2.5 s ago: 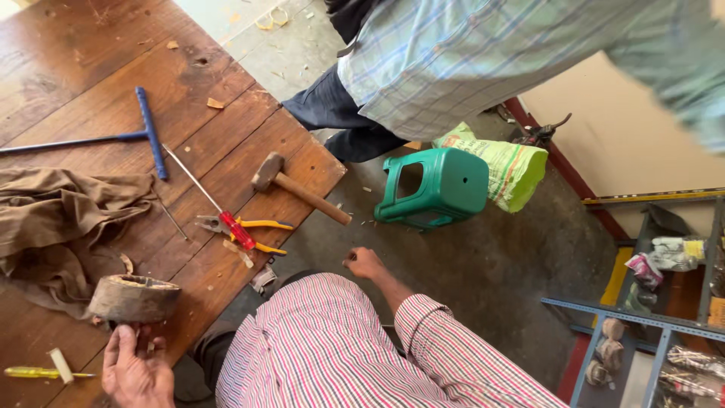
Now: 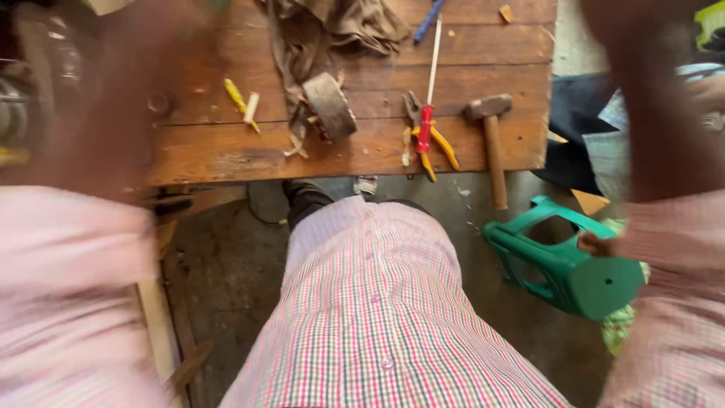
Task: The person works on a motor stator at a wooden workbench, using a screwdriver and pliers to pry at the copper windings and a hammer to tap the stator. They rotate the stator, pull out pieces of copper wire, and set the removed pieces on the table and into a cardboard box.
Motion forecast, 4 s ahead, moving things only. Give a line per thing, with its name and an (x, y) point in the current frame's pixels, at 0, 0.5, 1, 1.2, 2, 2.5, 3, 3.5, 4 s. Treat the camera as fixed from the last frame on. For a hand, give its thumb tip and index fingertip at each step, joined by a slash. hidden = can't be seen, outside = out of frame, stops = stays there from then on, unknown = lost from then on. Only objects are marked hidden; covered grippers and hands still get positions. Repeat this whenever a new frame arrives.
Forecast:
round metal motor stator: (328, 107) (328, 107) (328, 107) (328, 107) (330, 107) (327, 105) (330, 122) stops
long red-handled screwdriver: (429, 100) (429, 100) (429, 100) (429, 100) (432, 96) (430, 99) (431, 103) (430, 96) (456, 89)

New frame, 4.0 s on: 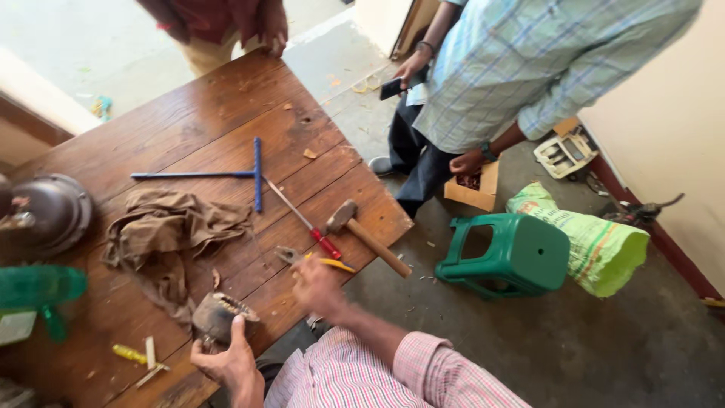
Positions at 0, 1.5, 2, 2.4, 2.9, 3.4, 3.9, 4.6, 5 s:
round metal motor stator: (223, 320) (206, 307) (199, 324) stops
brown cloth rag: (168, 236) (168, 236) (168, 236) (174, 261) (153, 253) (128, 301) (112, 292) (137, 329) (57, 343)
left hand: (239, 316)/(200, 335) (241, 325)/(242, 317) (230, 354)/(226, 349) (186, 288)/(173, 282) (84, 259)/(122, 249) (77, 308)/(106, 286) (121, 302)/(149, 266) (113, 313)/(122, 293) (21, 335)/outside
right hand: (299, 282)/(295, 268) (260, 322)/(247, 299) (282, 314)/(267, 298) (330, 290)/(322, 280) (253, 253)/(253, 227) (113, 299)/(97, 298) (128, 264)/(123, 253) (116, 313)/(131, 278) (184, 319)/(178, 304)

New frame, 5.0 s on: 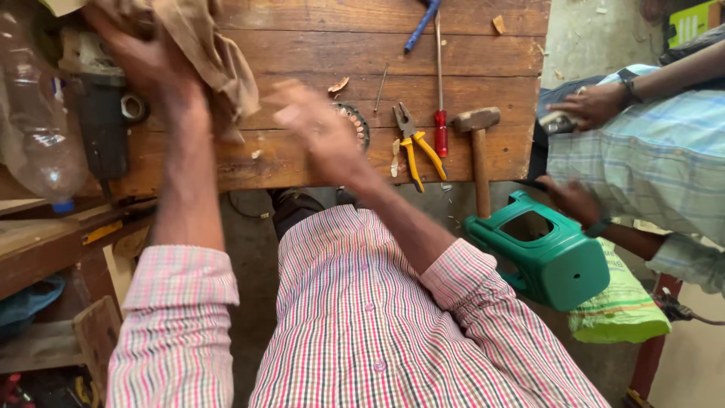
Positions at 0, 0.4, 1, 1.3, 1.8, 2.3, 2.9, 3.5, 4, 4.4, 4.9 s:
round metal motor stator: (349, 127) (349, 127) (340, 134) (348, 134) (321, 115) stops
brown cloth rag: (198, 48) (169, 80) stops
long thin metal nail: (381, 90) (381, 87) (394, 91) (396, 94) (388, 99) (309, 123) (320, 133) (326, 135) (325, 141) (322, 138) (330, 140)
left hand: (151, 9)/(69, 13) (314, 146)/(294, 102) (347, 173)/(329, 98) (363, 165)/(335, 111) (354, 144)/(310, 105) (321, 131)/(319, 128) (318, 134)/(316, 132) (327, 139)/(324, 132) (323, 140)/(325, 136) stops
right hand: (300, 111)/(297, 91) (375, 105)/(369, 101) (385, 116)/(376, 106) (389, 124)/(379, 112) (395, 102)/(397, 96) (383, 133)/(389, 117) (425, 169)/(434, 159) (439, 158)/(451, 150) (472, 155)/(498, 153) (467, 164)/(485, 163) (475, 153)/(485, 155)

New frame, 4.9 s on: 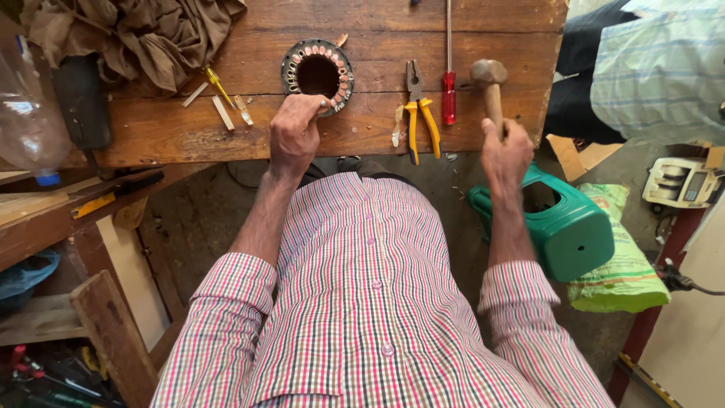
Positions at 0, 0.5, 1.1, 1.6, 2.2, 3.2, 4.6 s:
wooden-handled hammer: (493, 100) (367, 126) (353, 131) (359, 127) (355, 118) (375, 112) (376, 120)
left hand: (315, 107)/(323, 99) (312, 111)/(323, 99) (304, 114)/(309, 106) (311, 108)/(322, 98) (311, 108)/(323, 95) (315, 106)/(325, 94) (346, 125)/(297, 32)
right hand: (485, 120)/(496, 122) (370, 159)/(384, 150) (354, 169)/(375, 160) (360, 159)/(378, 154) (363, 157)/(379, 150) (373, 153)/(388, 150) (370, 152)/(387, 144)

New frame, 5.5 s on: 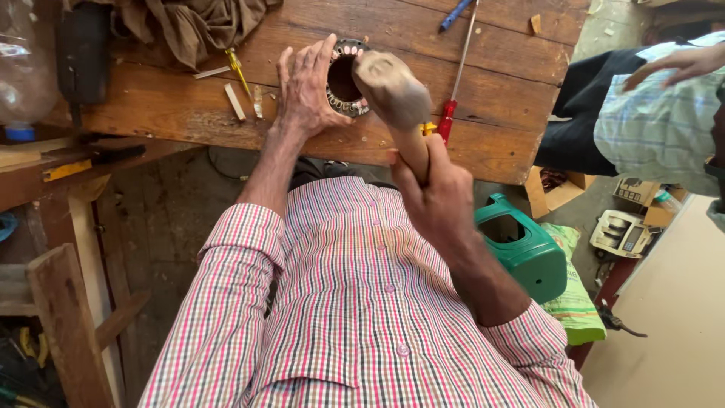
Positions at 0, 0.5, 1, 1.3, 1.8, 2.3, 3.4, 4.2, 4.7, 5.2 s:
round metal motor stator: (346, 77) (351, 75) (350, 72) (351, 70) (354, 70) (354, 67) (357, 65) (352, 70) (342, 52) (353, 43)
wooden-handled hammer: (402, 122) (385, 126) (386, 119) (409, 119) (397, 120) (431, 122) (482, 146) stops
long thin metal nail: hidden hidden hidden hidden hidden hidden hidden hidden (380, 44) (385, 70)
left hand: (362, 129)/(328, 36) (360, 128)/(329, 32) (362, 118)/(326, 25) (367, 121)/(331, 27) (364, 120)/(329, 30) (368, 104)/(358, 73) (361, 99)/(362, 90) (317, 57)/(324, 66) (341, 25)/(304, 34) (377, 65)/(358, 1)
right hand: (392, 160)/(409, 157) (384, 157)/(405, 148) (388, 150)/(401, 144) (400, 151)/(421, 150) (390, 152)/(409, 146) (419, 153)/(424, 161) (431, 152)/(449, 150) (359, 120)/(375, 98) (354, 112)/(362, 86) (463, 174)/(480, 170)

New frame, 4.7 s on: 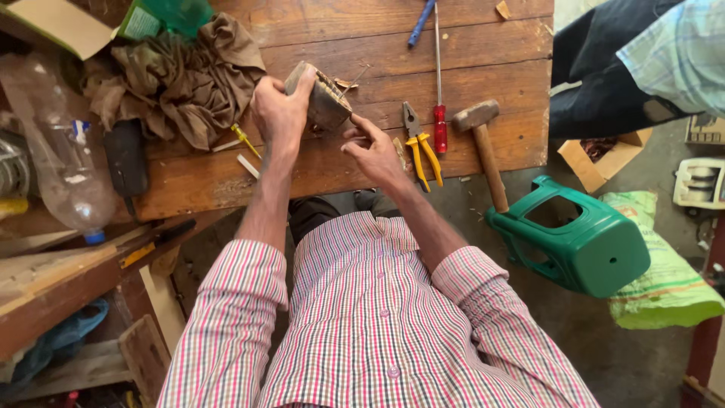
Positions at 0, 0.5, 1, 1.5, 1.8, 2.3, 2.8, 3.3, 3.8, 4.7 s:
wooden-handled hammer: (483, 141) (484, 141) (483, 142) (477, 124) (487, 104) (473, 106) (481, 102) (484, 105) (493, 110) (462, 117)
long thin metal nail: (355, 78) (367, 99) (365, 102) (364, 98) (365, 100) (363, 100) (363, 103) (361, 106) (361, 111) (357, 106)
left hand: (315, 75)/(287, 92) (358, 96)/(326, 49) (351, 134)/(319, 50) (339, 120)/(322, 48) (338, 116)/(324, 48) (346, 118)/(326, 45) (340, 118)/(324, 54) (343, 124)/(326, 56) stops
right hand: (350, 144)/(352, 119) (476, 171)/(493, 162) (476, 162)/(500, 156) (463, 146)/(449, 158) (467, 120)/(454, 136) (451, 126)/(442, 143) (455, 120)/(447, 140) (457, 127)/(449, 144) (463, 128)/(455, 144) (445, 139)/(443, 157)

